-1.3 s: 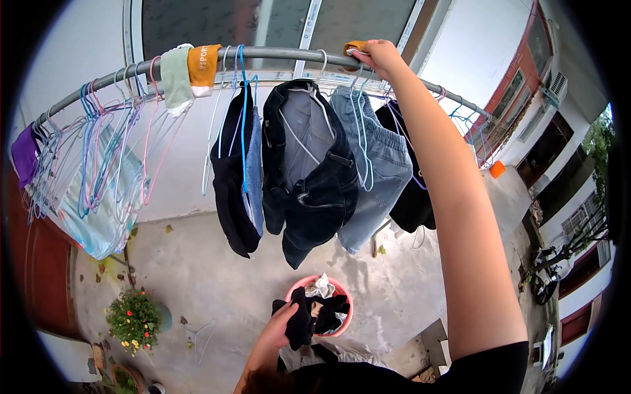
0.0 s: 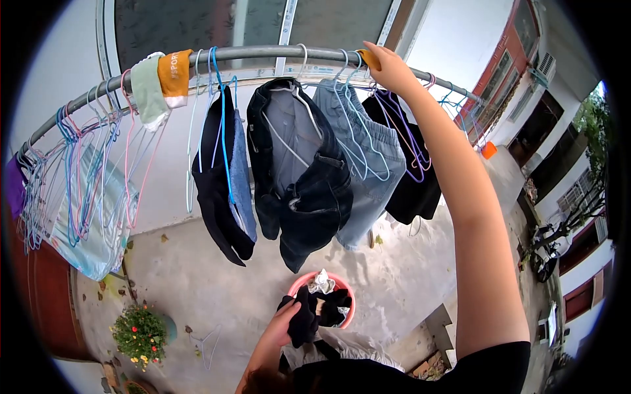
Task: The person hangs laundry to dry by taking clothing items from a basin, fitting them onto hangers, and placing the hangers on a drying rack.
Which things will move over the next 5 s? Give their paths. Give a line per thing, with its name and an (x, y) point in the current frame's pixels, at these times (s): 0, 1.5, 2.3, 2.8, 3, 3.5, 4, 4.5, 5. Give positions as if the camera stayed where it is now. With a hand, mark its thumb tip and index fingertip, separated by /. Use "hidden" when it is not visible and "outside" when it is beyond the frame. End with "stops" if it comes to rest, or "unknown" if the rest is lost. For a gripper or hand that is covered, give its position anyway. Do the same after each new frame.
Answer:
pale blue clothes hanger: (346, 120) (367, 111) (425, 303) (412, 283) (417, 285) (409, 297) (365, 277) (379, 284) (394, 285)
black garment: (302, 317) (319, 333) (374, 279) (435, 282) (420, 290) (388, 298) (393, 287) (396, 286) (413, 292)
left hand: (299, 302)/(306, 302) (317, 330)/(324, 316) (370, 275)/(370, 269) (423, 283)/(426, 266) (411, 279)/(412, 271) (417, 296)/(415, 290) (360, 276)/(353, 273) (364, 284)/(362, 279) (373, 288)/(365, 293)
right hand: (373, 69)/(366, 45) (392, 153)/(381, 155) (449, 339)/(432, 332) (433, 320)/(418, 312) (445, 304)/(426, 311) (378, 291)/(374, 277) (424, 282)/(413, 278) (426, 280)/(428, 274) (442, 282)/(446, 271)

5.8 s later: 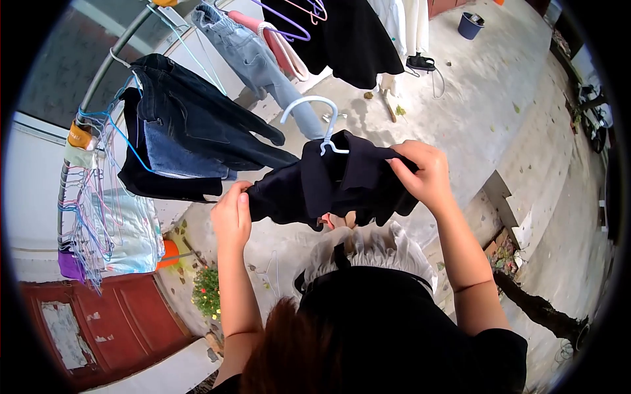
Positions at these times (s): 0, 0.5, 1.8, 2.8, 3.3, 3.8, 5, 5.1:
pale blue clothes hanger: (329, 150) (351, 139) (312, 174) (327, 189) (335, 199) (317, 199) (226, 186) (219, 158)
black garment: (330, 185) (325, 180) (327, 196) (330, 209) (330, 214) (312, 230) (235, 253) (234, 241)
left hand: (244, 189)/(247, 186) (234, 213)/(220, 191) (275, 206)/(263, 213) (286, 215)/(274, 219) (291, 220)/(275, 224) (276, 242)/(264, 226) (200, 235)/(196, 224) (201, 232)/(201, 221)
right hand: (393, 161)/(394, 154) (411, 153)/(409, 146) (384, 162)/(400, 157) (376, 169)/(379, 173) (389, 169)/(390, 155) (361, 199)/(358, 196) (290, 266)/(286, 255) (284, 248)/(283, 236)

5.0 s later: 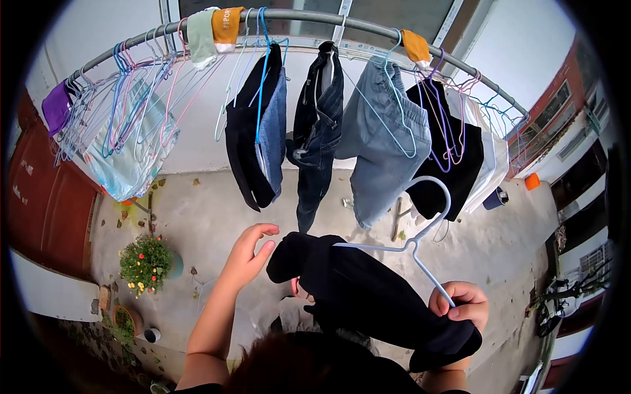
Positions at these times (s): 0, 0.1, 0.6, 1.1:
pale blue clothes hanger: (411, 247) (430, 230) (421, 118) (376, 70)
black garment: (370, 295) (383, 287) (399, 214) (356, 132)
left hand: (273, 244)/(275, 231) (277, 242)/(282, 232) (283, 252)/(289, 249) (276, 269)/(281, 267)
right hand: (459, 315)/(446, 310) (470, 304)/(458, 299) (438, 185)/(429, 182) (374, 88)/(377, 96)

